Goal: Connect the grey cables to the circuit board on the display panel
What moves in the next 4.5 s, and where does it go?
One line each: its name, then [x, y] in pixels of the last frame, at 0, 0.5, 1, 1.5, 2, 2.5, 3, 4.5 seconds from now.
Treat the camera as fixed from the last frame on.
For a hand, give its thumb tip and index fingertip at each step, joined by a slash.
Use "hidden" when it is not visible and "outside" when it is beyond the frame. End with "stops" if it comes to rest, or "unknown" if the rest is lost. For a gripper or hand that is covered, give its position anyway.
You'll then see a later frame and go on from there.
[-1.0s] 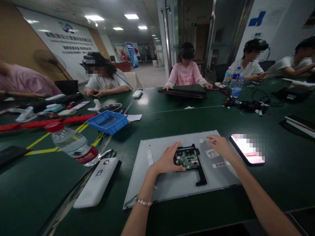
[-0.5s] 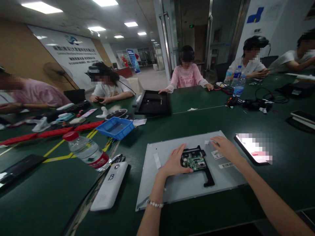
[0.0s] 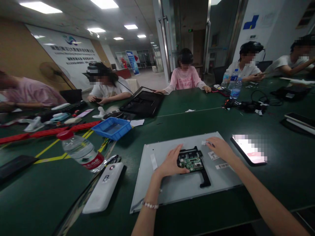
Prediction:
small white tape piece: [204, 143] [203, 144] [192, 145] [181, 147] stops
small translucent tape piece: hidden hidden hidden hidden hidden [216, 148] [217, 151] [203, 159]
left hand: [189, 173]/[183, 144] [189, 173]/[183, 144] [187, 172]/[180, 143] [186, 174]/[180, 143] [186, 174]/[180, 143] [186, 175]/[180, 144] [188, 173]/[183, 143] [201, 169]/[205, 164]
right hand: [208, 144]/[205, 141] [205, 145]/[202, 145] [191, 145]/[188, 145] [184, 149]/[182, 151] [184, 151]/[182, 151] [216, 151]/[212, 146] [221, 154]/[218, 152] [207, 161]/[204, 160]

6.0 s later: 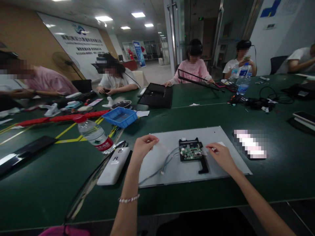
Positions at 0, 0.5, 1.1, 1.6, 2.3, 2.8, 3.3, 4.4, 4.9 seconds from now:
long white tape strip: [161, 147] [171, 158] [170, 158] [169, 157] [172, 162] [167, 155] [159, 144] [162, 148] [162, 146]
small white tape piece: [184, 139] [184, 139] [184, 139] [184, 139] [184, 139] [184, 139] [184, 139] [189, 136] [208, 136]
small translucent tape piece: [205, 151] [204, 153] [204, 153] [204, 153] [204, 153] [204, 152] [212, 146] [220, 144] [217, 143]
left hand: [159, 141]/[158, 141] [167, 149]/[166, 146] [167, 159]/[170, 155] [168, 163]/[171, 156] [173, 164]/[169, 153] [175, 165]/[175, 158] [161, 154]/[165, 149] [162, 156]/[164, 149] [165, 153]/[166, 145]
right hand: [210, 149]/[205, 148] [188, 160]/[180, 154] [177, 167]/[172, 165] [175, 167]/[172, 166] [182, 190]/[177, 172] [210, 156]/[205, 150] [218, 150]/[213, 147] [192, 137]/[189, 137] [215, 138]/[209, 135]

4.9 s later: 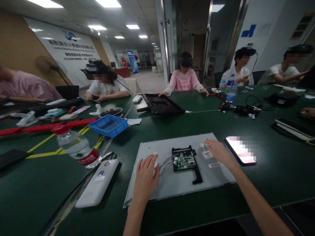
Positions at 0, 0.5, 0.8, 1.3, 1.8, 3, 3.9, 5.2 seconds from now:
small white tape piece: [202, 145] [202, 145] [202, 145] [201, 145] hidden [185, 147] stops
small translucent tape piece: [211, 152] [208, 151] [210, 150] hidden hidden [209, 148] [201, 158] [198, 161]
left hand: [158, 165]/[159, 156] [178, 149]/[180, 139] [179, 159]/[178, 142] [177, 174]/[175, 146] [176, 174]/[176, 146] [176, 173]/[175, 145] [179, 167]/[180, 144] [181, 154]/[186, 149]
right hand: [209, 147]/[203, 144] [211, 153]/[207, 151] [212, 150]/[209, 149] [204, 147]/[201, 147] [193, 147]/[189, 146] [209, 150]/[205, 146] [206, 157]/[203, 156] [203, 159]/[200, 158]

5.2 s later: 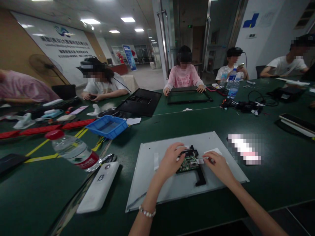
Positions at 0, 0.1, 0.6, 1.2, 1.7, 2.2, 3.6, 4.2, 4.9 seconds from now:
long white tape strip: [156, 161] [156, 161] [156, 161] [162, 172] [162, 171] [163, 168] [161, 166] [156, 161] [156, 161]
small translucent tape piece: [201, 161] [201, 161] [201, 162] [201, 164] [201, 164] [201, 164] [201, 163] [215, 151] [219, 153]
left hand: [183, 156]/[188, 150] [173, 152]/[177, 146] [156, 158]/[159, 152] [157, 158]/[159, 157] [158, 169]/[161, 162] [165, 176]/[166, 165] [161, 172]/[164, 170] [159, 168]/[159, 166] [159, 170]/[160, 166]
right hand: [206, 160]/[203, 159] [207, 160]/[203, 159] [207, 161]/[203, 161] [199, 166]/[193, 165] [171, 184]/[163, 175] [169, 210]/[165, 186] [206, 164]/[201, 160] [214, 152]/[213, 149] [194, 144]/[191, 145]

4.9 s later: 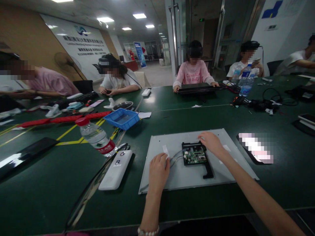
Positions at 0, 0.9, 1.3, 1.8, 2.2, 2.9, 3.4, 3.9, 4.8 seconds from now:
small white tape piece: [199, 138] [210, 138] [210, 138] [210, 138] [204, 139] [195, 142] stops
small translucent tape piece: [227, 147] [217, 149] [220, 144] [223, 146] [225, 147] [223, 148] [221, 148] [221, 149] [207, 153]
left hand: [168, 159]/[169, 156] [169, 158]/[170, 154] [169, 159]/[170, 154] [175, 163]/[177, 155] [190, 165]/[193, 154] [192, 166]/[195, 155] [191, 165]/[195, 155] [202, 169]/[206, 158] [202, 167]/[209, 156]
right hand: [202, 138]/[199, 139] [220, 153]/[217, 151] [222, 145]/[219, 143] [212, 139]/[210, 140] [198, 142]/[195, 142] [207, 142]/[203, 139] [222, 150]/[219, 146] [224, 151]/[220, 148] [209, 155]/[206, 151]

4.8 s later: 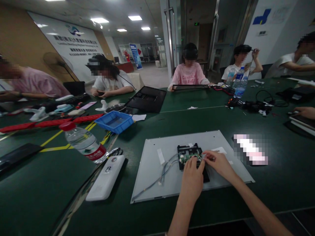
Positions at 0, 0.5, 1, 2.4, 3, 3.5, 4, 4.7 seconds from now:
long white tape strip: [161, 156] [161, 156] [161, 156] [168, 170] [168, 168] [170, 174] [163, 165] [160, 160]
small translucent tape piece: [203, 157] [204, 157] [205, 158] [205, 162] [205, 162] [205, 162] [205, 160] [224, 152]
left hand: [198, 173]/[205, 160] [199, 171]/[206, 161] [192, 169]/[198, 155] [162, 164]/[161, 156] [168, 176]/[168, 165] [171, 175]/[169, 165] [170, 176]/[173, 171] [162, 170]/[164, 169]
right hand: [206, 159]/[202, 154] [207, 159]/[203, 157] [211, 156]/[206, 154] [178, 180]/[170, 168] [175, 210]/[170, 181] [200, 178]/[194, 166] [208, 162]/[205, 160] [198, 149]/[195, 144]

